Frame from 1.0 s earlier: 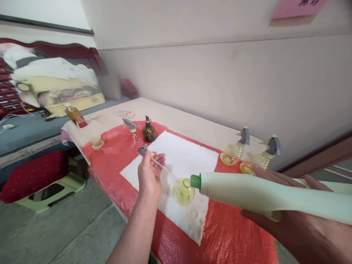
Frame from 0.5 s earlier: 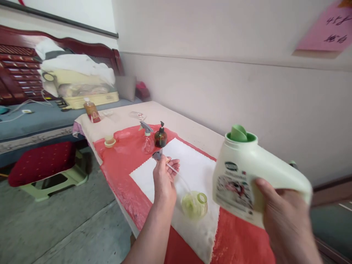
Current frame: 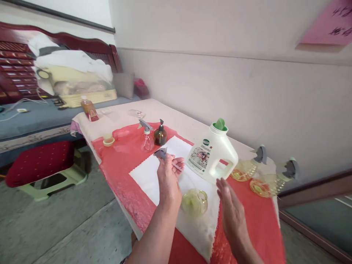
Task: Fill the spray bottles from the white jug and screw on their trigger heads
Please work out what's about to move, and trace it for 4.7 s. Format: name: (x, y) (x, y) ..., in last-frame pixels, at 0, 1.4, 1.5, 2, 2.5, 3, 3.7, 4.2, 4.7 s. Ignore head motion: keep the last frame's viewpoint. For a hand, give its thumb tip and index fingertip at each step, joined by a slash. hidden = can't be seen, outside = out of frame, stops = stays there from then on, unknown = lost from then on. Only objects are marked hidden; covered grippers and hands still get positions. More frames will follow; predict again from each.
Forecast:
translucent yellow spray bottle: (194, 202) (221, 203) (219, 202) (215, 202) (219, 202) (220, 203) (224, 212) (214, 205) (218, 212)
grey trigger spray head: (162, 155) (204, 167) (199, 164) (199, 165) (199, 167) (202, 169) (204, 171) (195, 166) (190, 168)
left hand: (167, 153)/(173, 157) (212, 173)/(211, 174) (208, 171)/(206, 172) (211, 173)/(207, 171) (206, 170)/(206, 171) (209, 172)/(209, 173) (215, 177)/(212, 181) (206, 172)/(204, 176) (205, 169)/(205, 172)
right hand: (221, 189)/(219, 179) (217, 215)/(231, 193) (216, 215)/(229, 193) (212, 217)/(226, 194) (215, 215)/(231, 194) (215, 215)/(232, 194) (238, 209)/(224, 203) (210, 221)/(218, 196) (222, 227)/(219, 199)

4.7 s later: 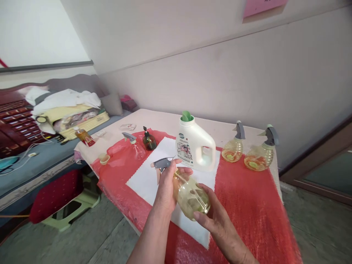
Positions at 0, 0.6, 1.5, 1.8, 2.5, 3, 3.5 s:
translucent yellow spray bottle: (191, 197) (199, 198) (197, 205) (196, 204) (197, 202) (195, 204) (198, 206)
grey trigger spray head: (162, 164) (168, 167) (167, 172) (167, 171) (176, 175) (180, 168) (188, 166)
left hand: (173, 161)/(179, 164) (183, 165)/(190, 173) (181, 169)/(181, 176) (181, 168)/(184, 175) (189, 172)/(192, 179) (190, 169)/(193, 177) (189, 168)/(194, 173)
right hand: (194, 209)/(197, 186) (196, 212)/(206, 187) (314, 188)/(266, 165) (227, 205)/(216, 190) (193, 211)/(203, 187) (192, 216)/(202, 189) (193, 215)/(200, 189)

